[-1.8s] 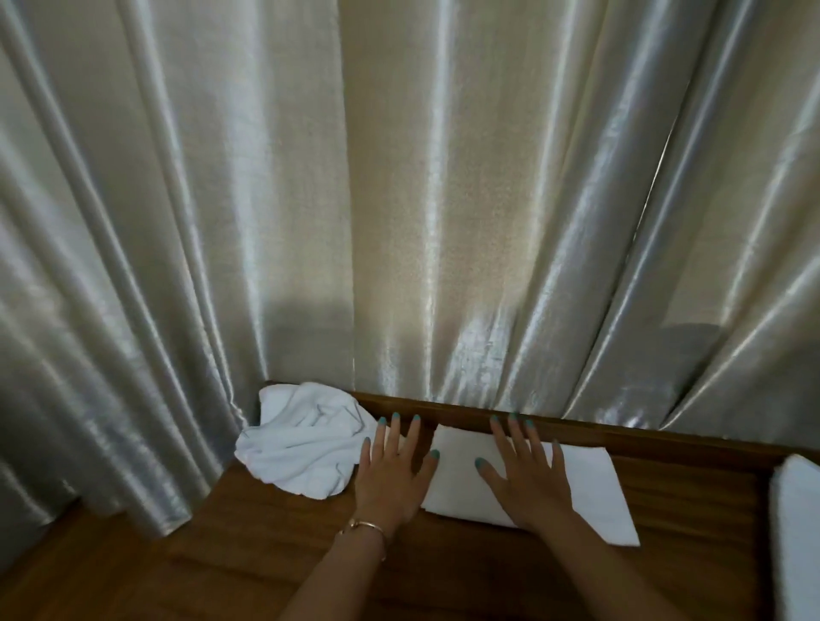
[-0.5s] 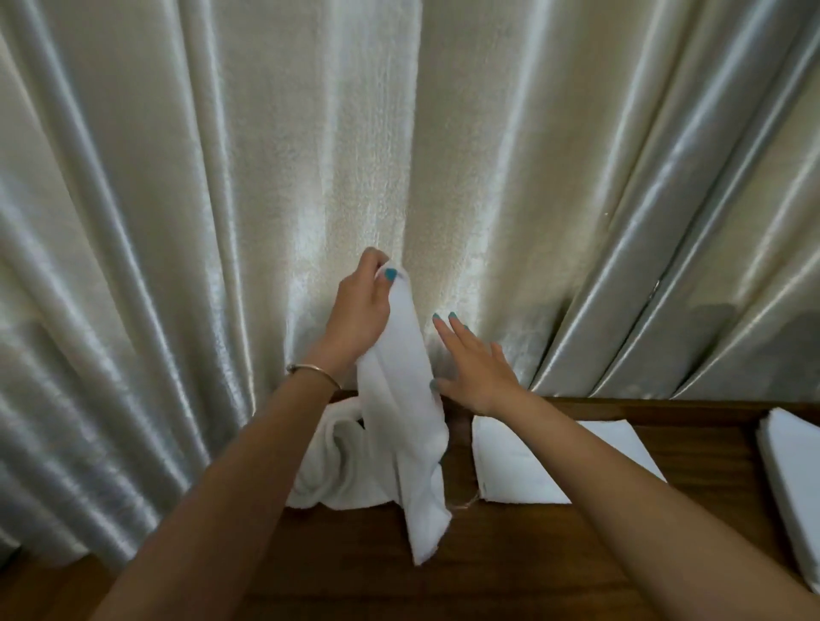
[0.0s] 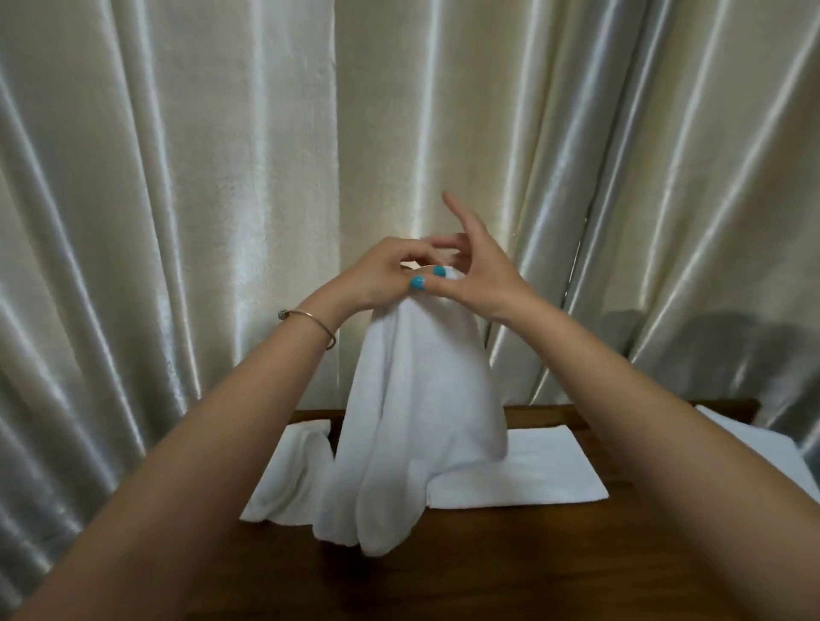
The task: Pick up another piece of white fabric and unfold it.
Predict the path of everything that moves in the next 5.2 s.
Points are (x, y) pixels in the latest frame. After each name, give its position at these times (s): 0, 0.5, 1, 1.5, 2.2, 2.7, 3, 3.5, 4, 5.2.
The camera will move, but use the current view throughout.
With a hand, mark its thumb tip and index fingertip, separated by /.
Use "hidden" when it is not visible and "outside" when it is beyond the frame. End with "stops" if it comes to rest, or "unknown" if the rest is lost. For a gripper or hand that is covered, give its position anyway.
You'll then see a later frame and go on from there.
white cloth towel: (410, 410) (494, 426) (504, 376) (531, 428) (604, 510) (559, 494) (514, 483) (464, 497) (456, 490) (458, 477)
left hand: (439, 274)/(446, 275) (459, 309)/(480, 294) (409, 342)/(414, 346) (398, 360)/(410, 367) (444, 382)/(435, 391) (507, 448)/(518, 377) (480, 457)/(489, 375) (481, 443)/(473, 388) (457, 394)/(462, 375) (457, 379)/(463, 369)
right hand: (411, 281)/(443, 199) (471, 286)/(481, 282) (558, 258)/(573, 261) (620, 303)/(678, 333) (647, 366)/(658, 376) (548, 377)/(534, 384) (508, 416)/(500, 371) (464, 395)/(461, 401) (462, 385)/(466, 382) (464, 386)/(465, 380)

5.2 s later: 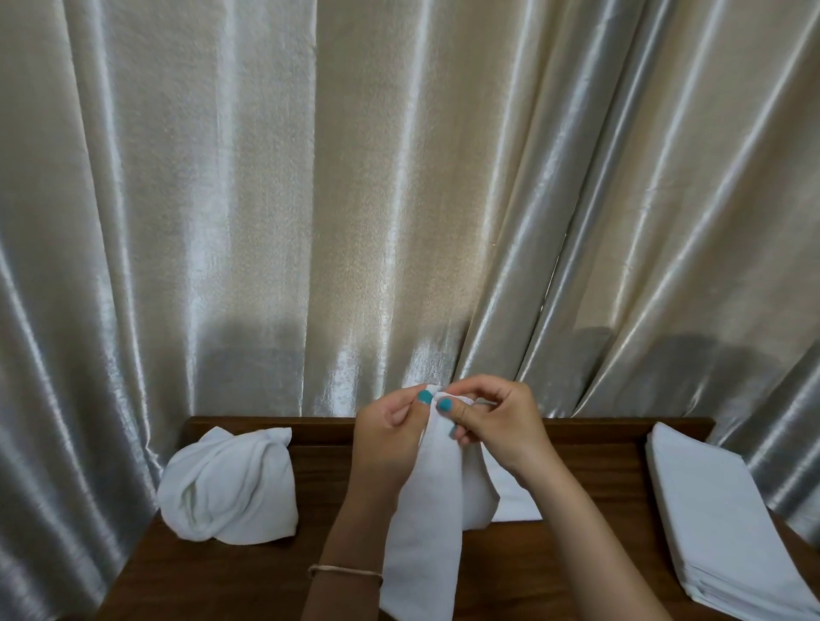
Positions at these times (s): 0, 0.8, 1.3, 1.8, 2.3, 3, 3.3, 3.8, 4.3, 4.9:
white cloth towel: (429, 512) (431, 518) (435, 524) (440, 525) (407, 483) (365, 446) (350, 468) (321, 374) (357, 410) (369, 410)
left hand: (431, 398)/(438, 386) (456, 391)/(454, 382) (448, 396)/(456, 377) (443, 378)/(463, 360) (434, 340)/(446, 329) (314, 289)/(326, 264) (295, 304)/(301, 281) (315, 255)/(324, 242) (339, 253)/(348, 238) (262, 271)/(274, 251)
right hand: (438, 405)/(440, 399) (450, 393)/(458, 374) (453, 393)/(455, 371) (456, 374)/(458, 354) (440, 434)/(459, 402) (433, 484)/(444, 479) (443, 503)/(473, 513) (405, 473)/(402, 441) (365, 532)/(393, 490) (491, 413)/(498, 413)

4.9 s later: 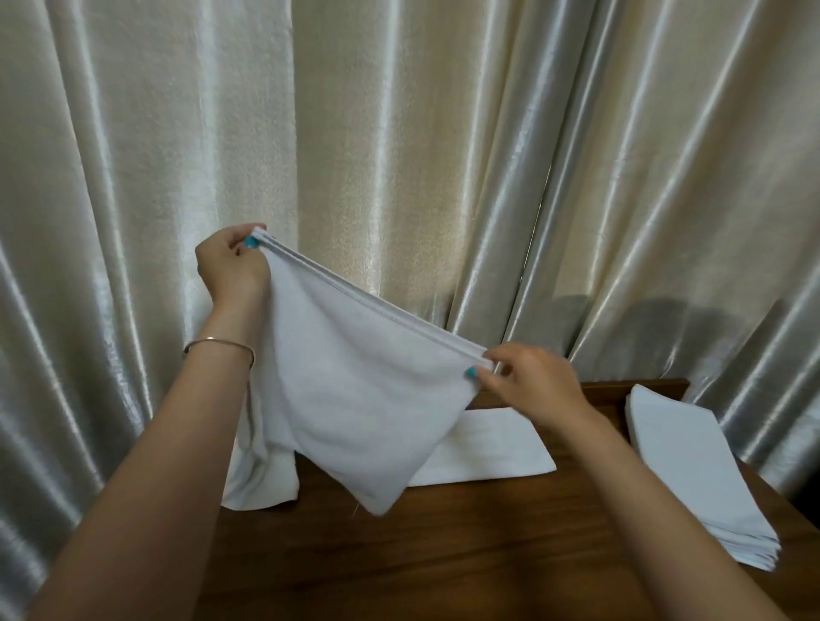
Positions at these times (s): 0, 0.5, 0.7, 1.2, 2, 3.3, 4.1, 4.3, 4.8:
white cloth towel: (359, 371) (419, 385) (426, 391) (447, 401) (480, 411) (460, 403) (450, 387) (467, 381) (470, 423)
left hand: (252, 247)/(262, 227) (284, 298)/(300, 280) (289, 308)/(302, 284) (325, 321)/(328, 319) (422, 314)/(419, 331) (445, 318)/(449, 310) (420, 291)/(422, 290) (418, 287)/(418, 284) (478, 309)/(470, 303)
right hand: (471, 368)/(478, 370) (544, 316)/(546, 288) (553, 312)/(556, 301) (578, 318)/(583, 312) (565, 314)/(570, 313) (517, 351)/(510, 308) (505, 336)/(503, 326) (515, 310)/(517, 250) (472, 343)/(464, 307)

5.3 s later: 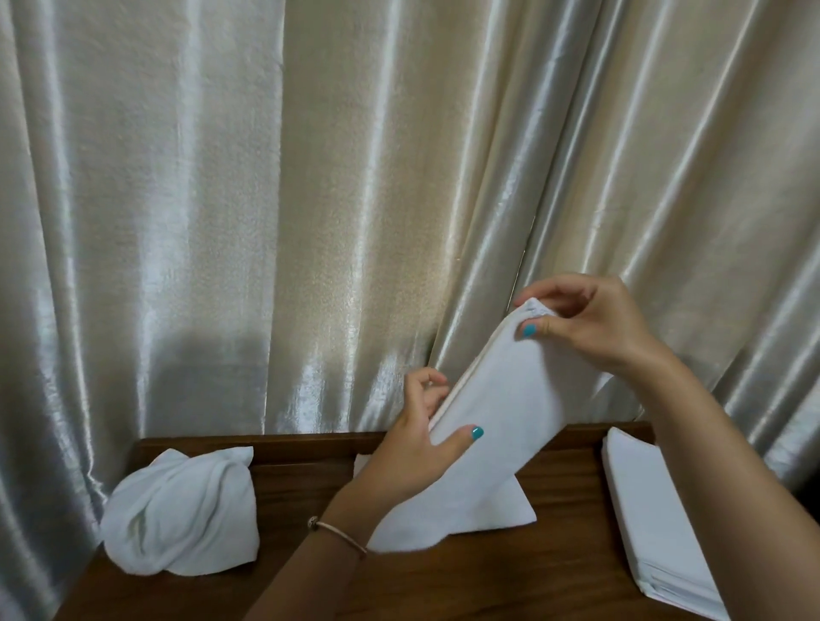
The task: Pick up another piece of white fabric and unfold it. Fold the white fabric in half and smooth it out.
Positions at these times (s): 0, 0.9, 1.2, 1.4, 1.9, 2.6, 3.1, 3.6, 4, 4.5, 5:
white cloth towel: (493, 423) (531, 438) (500, 445) (469, 452) (443, 479) (447, 470) (450, 467) (450, 470) (446, 474) (446, 485) (446, 485)
white cloth towel: (182, 512) (182, 512) (182, 512) (182, 512) (182, 512) (182, 512) (182, 512) (182, 512) (182, 512) (182, 512) (248, 471)
left hand: (479, 426)/(451, 380) (406, 402)/(412, 411) (394, 419)/(392, 432) (385, 433)/(381, 449) (373, 464)/(360, 461) (440, 478)/(429, 453) (425, 481)/(402, 450) (424, 482)/(402, 451) (422, 481)/(400, 451) (261, 467)/(243, 430) (215, 405)/(222, 402)
right hand: (513, 329)/(515, 305) (604, 393)/(605, 413) (547, 406)/(542, 411) (520, 420)/(522, 428) (500, 453)/(504, 455) (440, 473)/(437, 452) (474, 469)/(481, 445) (475, 471)/(480, 446) (474, 471)/(481, 444) (404, 482)/(395, 448) (210, 420)/(219, 375)

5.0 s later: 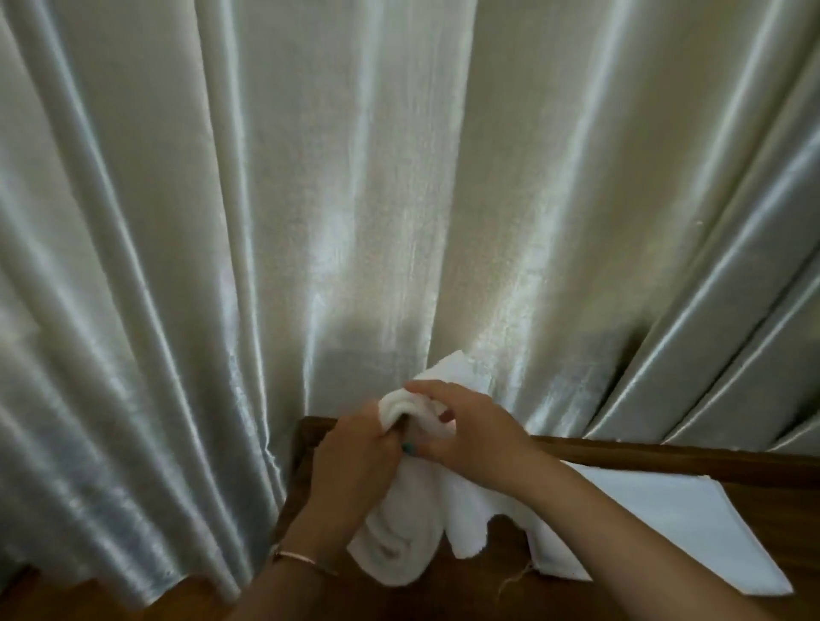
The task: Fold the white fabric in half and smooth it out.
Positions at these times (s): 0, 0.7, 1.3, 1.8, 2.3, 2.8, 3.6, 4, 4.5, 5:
white cloth towel: (420, 480) (696, 465) (761, 450) outside outside outside (708, 411) (690, 482) (717, 548) (718, 589)
left hand: (396, 412)/(398, 406) (576, 388)/(550, 403) (709, 590)/(680, 597) outside outside outside (650, 332)/(638, 298) (590, 452)/(522, 461) (512, 514)/(455, 525) (796, 374)/(764, 395)
right hand: (401, 437)/(402, 380) outside outside outside outside outside outside outside outside outside

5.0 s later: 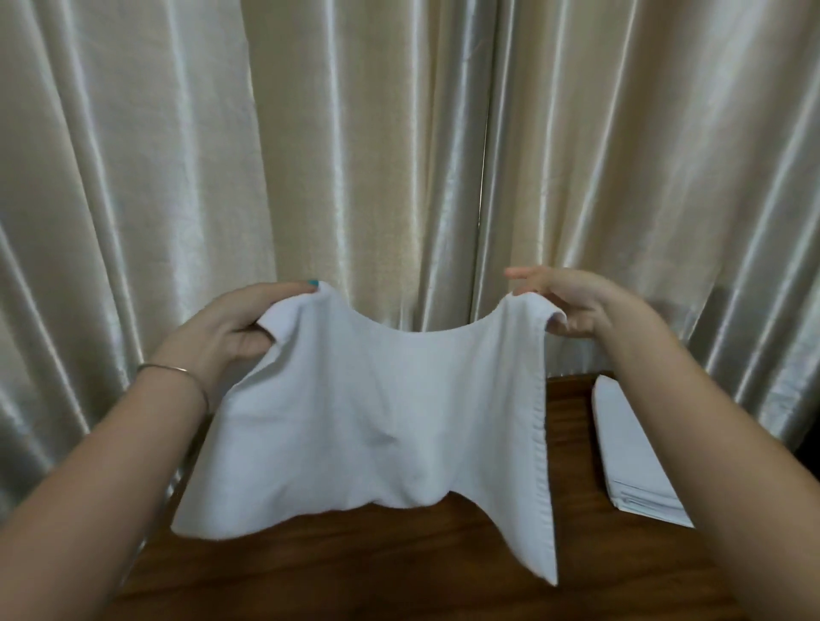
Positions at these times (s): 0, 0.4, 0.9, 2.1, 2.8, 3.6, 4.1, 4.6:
white cloth towel: (391, 416) (419, 406) (398, 411) (415, 434) (379, 422) (370, 345) (386, 379) (425, 416)
left hand: (315, 288)/(321, 300) (379, 307)/(399, 281) (363, 299)/(376, 294) (401, 298)/(414, 282) (366, 277)/(382, 283) (230, 245)/(252, 250) (241, 260)/(264, 264) (300, 337)/(309, 362)
right hand: (518, 295)/(504, 279) (434, 302)/(405, 266) (394, 287)/(413, 281) (403, 289)/(412, 284) (380, 319)/(392, 300) (480, 286)/(489, 287) (503, 296)/(504, 295) (549, 325)/(551, 336)

